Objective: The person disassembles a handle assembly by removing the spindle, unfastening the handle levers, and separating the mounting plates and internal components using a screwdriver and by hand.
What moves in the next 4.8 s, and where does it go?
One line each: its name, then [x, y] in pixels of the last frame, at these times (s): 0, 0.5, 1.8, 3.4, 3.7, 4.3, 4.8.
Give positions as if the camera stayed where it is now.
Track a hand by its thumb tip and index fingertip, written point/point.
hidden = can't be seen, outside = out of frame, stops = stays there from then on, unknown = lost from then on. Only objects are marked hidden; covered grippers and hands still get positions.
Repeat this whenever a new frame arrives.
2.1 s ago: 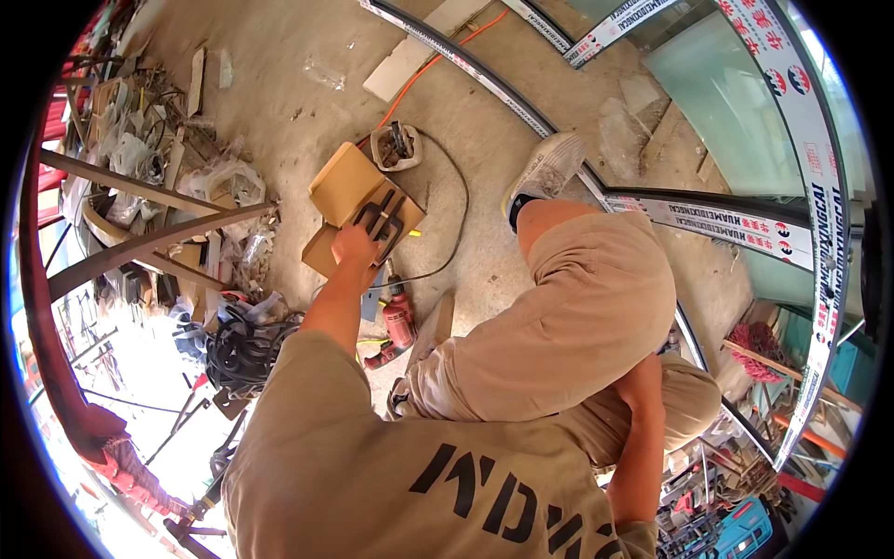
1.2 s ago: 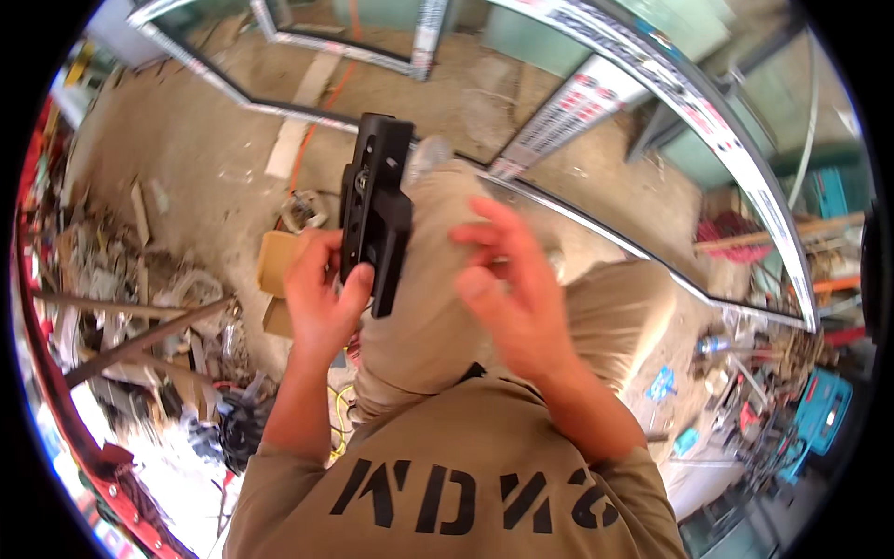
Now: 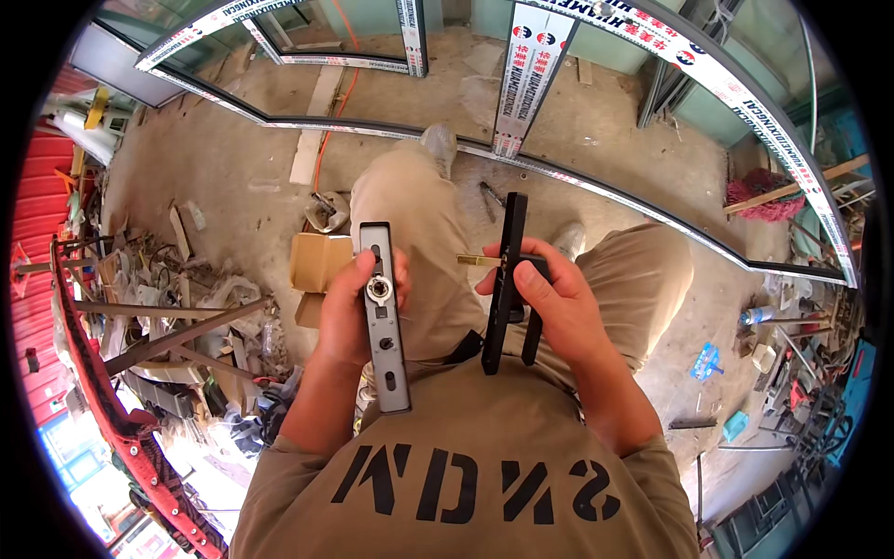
black lever handle with mounting plate: [381, 314] [449, 308] [327, 305] [423, 280] stops
black lever handle with mounting plate: [508, 284] [500, 293] [377, 325] [461, 304] [460, 307] stops
brass square spindle: [478, 260] [479, 275] [264, 255] [300, 255] [312, 263] [327, 272] [334, 274]
thin silver screw: hidden hidden hidden [337, 268] [338, 277] [349, 277] [357, 281]
left hand: [362, 251]/[399, 275] [460, 265]/[470, 272] [297, 255]/[322, 263] [320, 255]/[324, 247] [325, 268]/[329, 260] [342, 275]/[340, 270] [350, 281]/[349, 272]
right hand: [519, 264]/[493, 254] [506, 282]/[496, 263] [360, 357]/[363, 323] [449, 341]/[437, 307] [448, 346]/[438, 309] [443, 350]/[436, 311] [440, 349]/[431, 311]

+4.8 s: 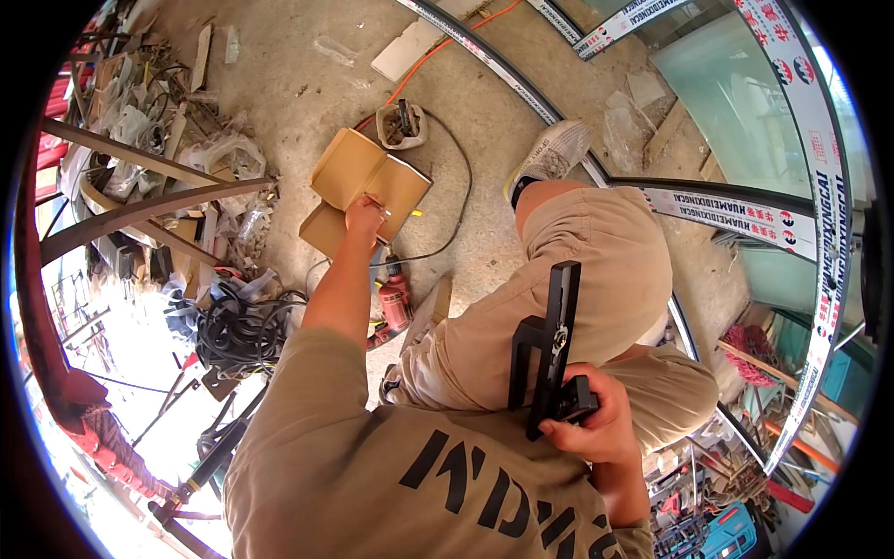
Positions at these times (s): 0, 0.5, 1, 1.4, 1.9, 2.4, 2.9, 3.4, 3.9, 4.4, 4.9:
black lever handle with mounting plate: [552, 348] [546, 341] [564, 341] [582, 409] [610, 417] [615, 418] [623, 408] [635, 393] [635, 384] [578, 409] [582, 425]
black lever handle with mounting plate: [577, 401] [574, 393] [578, 399] [626, 416] [633, 421] [631, 413] [638, 417] [648, 396] [644, 388] [601, 433] [590, 442]
brass square spindle: [372, 200] [388, 171] stops
left hand: [377, 208]/[380, 197] [378, 206]/[375, 190] [546, 330]/[561, 291] [599, 417]/[588, 362] [622, 425]/[619, 374] [634, 427]/[628, 374] [637, 418]/[634, 371] [641, 380]/[641, 355] [635, 404]/[630, 366] [581, 448]/[586, 393] [570, 467]/[570, 435]
right hand: [542, 426]/[550, 384] [543, 422]/[549, 376] [550, 422]/[560, 363] [627, 419]/[621, 387] [675, 396]/[642, 380] [677, 385]/[649, 369] [656, 410]/[650, 372] [665, 388]/[654, 351] [662, 379]/[660, 338] [632, 454]/[643, 396] [711, 379]/[706, 365]

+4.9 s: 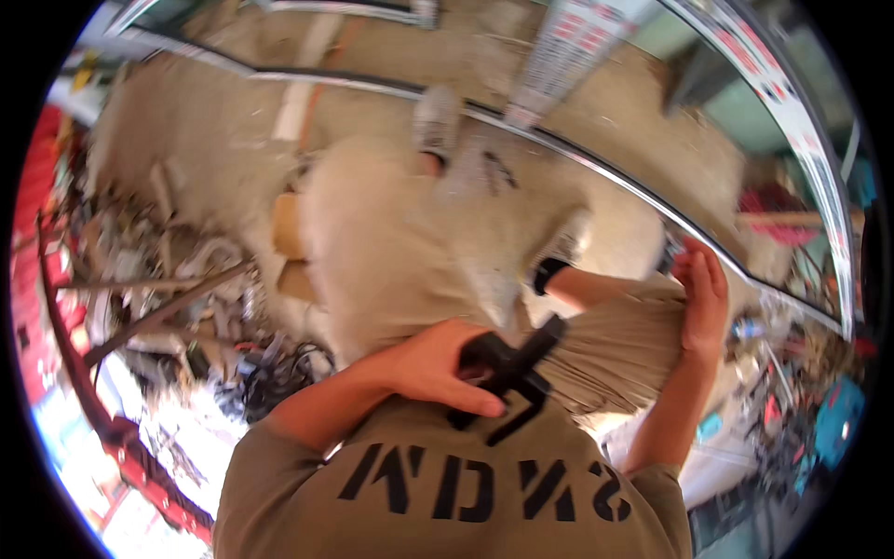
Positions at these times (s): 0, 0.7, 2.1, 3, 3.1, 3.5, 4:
black lever handle with mounting plate: [499, 365] [280, 322] [332, 272] [332, 264] [334, 266] [316, 272] [309, 256]
black lever handle with mounting plate: [520, 382] [289, 313] [341, 264] [341, 252] [343, 254] [324, 262] [317, 247]
left hand: [491, 415]/[496, 380] [279, 316]/[289, 316] [344, 267]/[341, 277] [333, 251]/[341, 260] [334, 254]/[342, 264] [319, 263]/[326, 272] [312, 247]/[315, 262]
right hand: [697, 255]/[686, 241] [643, 195]/[637, 190] [607, 205]/[602, 196] [597, 220]/[601, 212] [599, 220]/[603, 212] [601, 225]/[605, 219] [611, 242]/[610, 217]

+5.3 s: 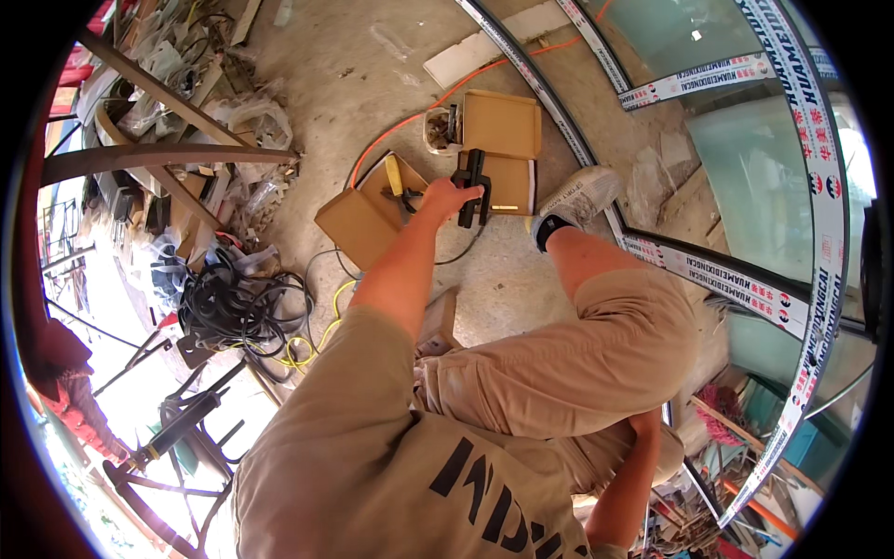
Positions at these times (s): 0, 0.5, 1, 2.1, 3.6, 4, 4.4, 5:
black lever handle with mounting plate: [467, 186] [431, 195] [408, 291] [634, 375] [600, 455] [569, 440] [526, 370] [434, 204]
black lever handle with mounting plate: [479, 189] [448, 196] [451, 296] [616, 384] [604, 462] [606, 457] [561, 457] [553, 454]
green and orange screwdriver: hidden hidden hidden [510, 384] [631, 457] [632, 434] [569, 434] [564, 443]
left hand: [483, 191]/[460, 201] [430, 195]/[429, 206] [410, 306]/[454, 259] [653, 379]/[652, 338] [605, 472]/[606, 440] [602, 426]/[582, 421] [548, 333]/[548, 352] [438, 179]/[436, 196]
right hand: [621, 394]/[647, 369] [643, 341]/[647, 326] [675, 244]/[667, 225] [478, 414]/[472, 420] [612, 473]/[618, 470] [621, 466]/[634, 459] [575, 464]/[590, 454] [574, 463]/[585, 452]

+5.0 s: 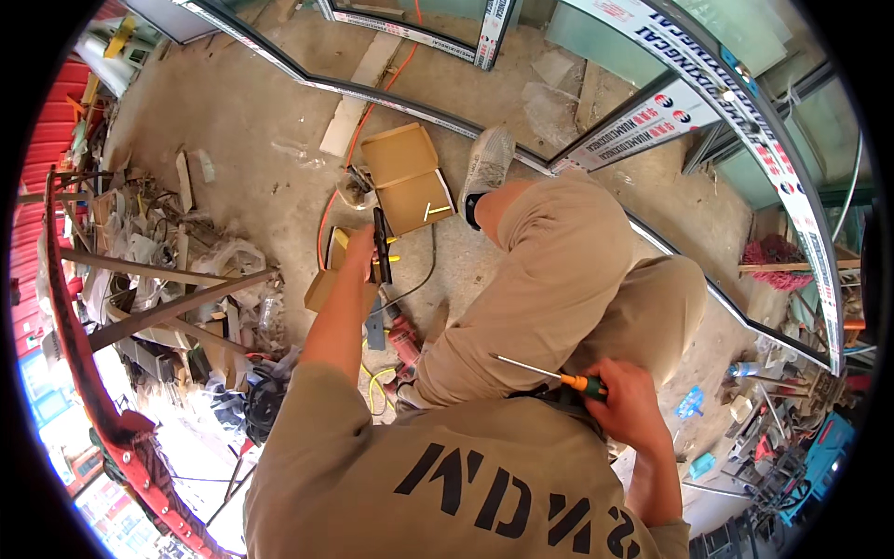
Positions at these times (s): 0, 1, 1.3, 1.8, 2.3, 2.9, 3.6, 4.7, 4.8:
black lever handle with mounting plate: [381, 247] [333, 280] [444, 383] [469, 366] [476, 358] [483, 359] [565, 343] [538, 321] [538, 322]
black lever handle with mounting plate: [562, 397] [636, 371] [681, 424] [597, 370] [579, 349] [581, 349] [598, 350] [616, 387] [616, 387]
brass square spindle: [440, 210] [467, 238] [589, 431] [592, 406] stops
thin silver screw: [426, 212] [433, 237] [568, 408] [587, 397] stops
flat cardboard box with open lid: [408, 177] [404, 147] [579, 288] [591, 295] [591, 295] [618, 305] stops
green and orange screwdriver: [573, 382] [671, 353] [709, 391] [603, 331] [583, 305] [577, 311] [587, 303] [635, 369] [635, 369]
left hand: [374, 227]/[379, 241] [333, 230]/[353, 229] [461, 337]/[465, 336] [490, 327]/[481, 316] [494, 312]/[482, 305] [492, 313]/[488, 302] [556, 354]/[565, 309] [536, 319]/[540, 269] [537, 318]/[540, 269]
right hand: [592, 396]/[594, 379] [656, 370]/[669, 354] [698, 403]/[715, 398] [625, 368]/[636, 353] [610, 346]/[618, 335] [611, 347]/[617, 333] [621, 342]/[630, 330] [650, 405]/[674, 372] [650, 404]/[674, 372]

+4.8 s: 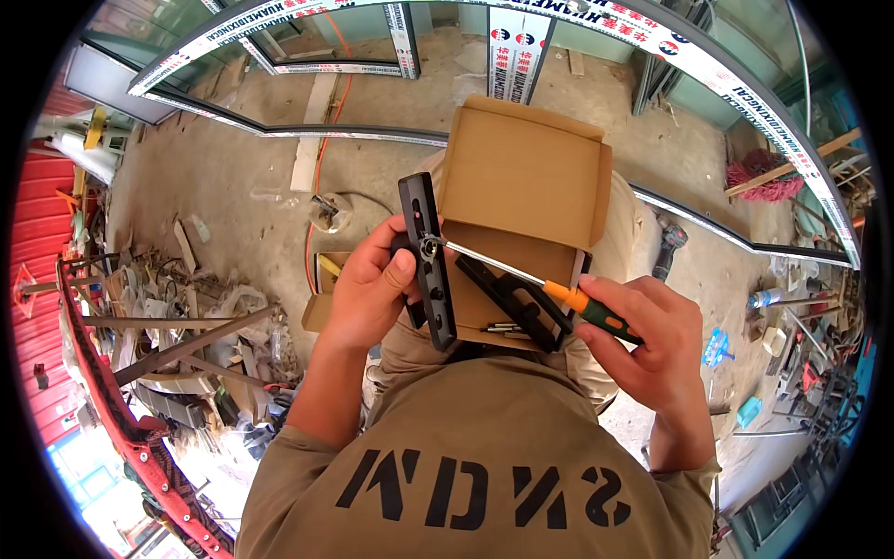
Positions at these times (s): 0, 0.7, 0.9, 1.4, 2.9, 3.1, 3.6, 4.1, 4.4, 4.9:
black lever handle with mounting plate: [427, 263] [444, 270] [444, 265] [432, 263] [421, 269] [426, 276] [428, 275] [422, 264] [416, 249] [442, 279]
green and orange screwdriver: [566, 296] [566, 320] [566, 320] [572, 293] [542, 299] [549, 318] [549, 324] [550, 308] [548, 289] [559, 296]
left hand: [407, 253]/[428, 220] [433, 306]/[448, 250] [444, 297]/[454, 248] [421, 265]/[441, 241] [414, 270]/[436, 241] [412, 284]/[440, 251] [416, 284]/[440, 247] [416, 278]/[438, 241] [418, 265]/[430, 228] [440, 279]/[450, 255]
right hand: [589, 329]/[591, 280] [590, 343]/[576, 313] [581, 358]/[572, 321] [648, 288]/[628, 257] [766, 448]/[851, 234] unknown

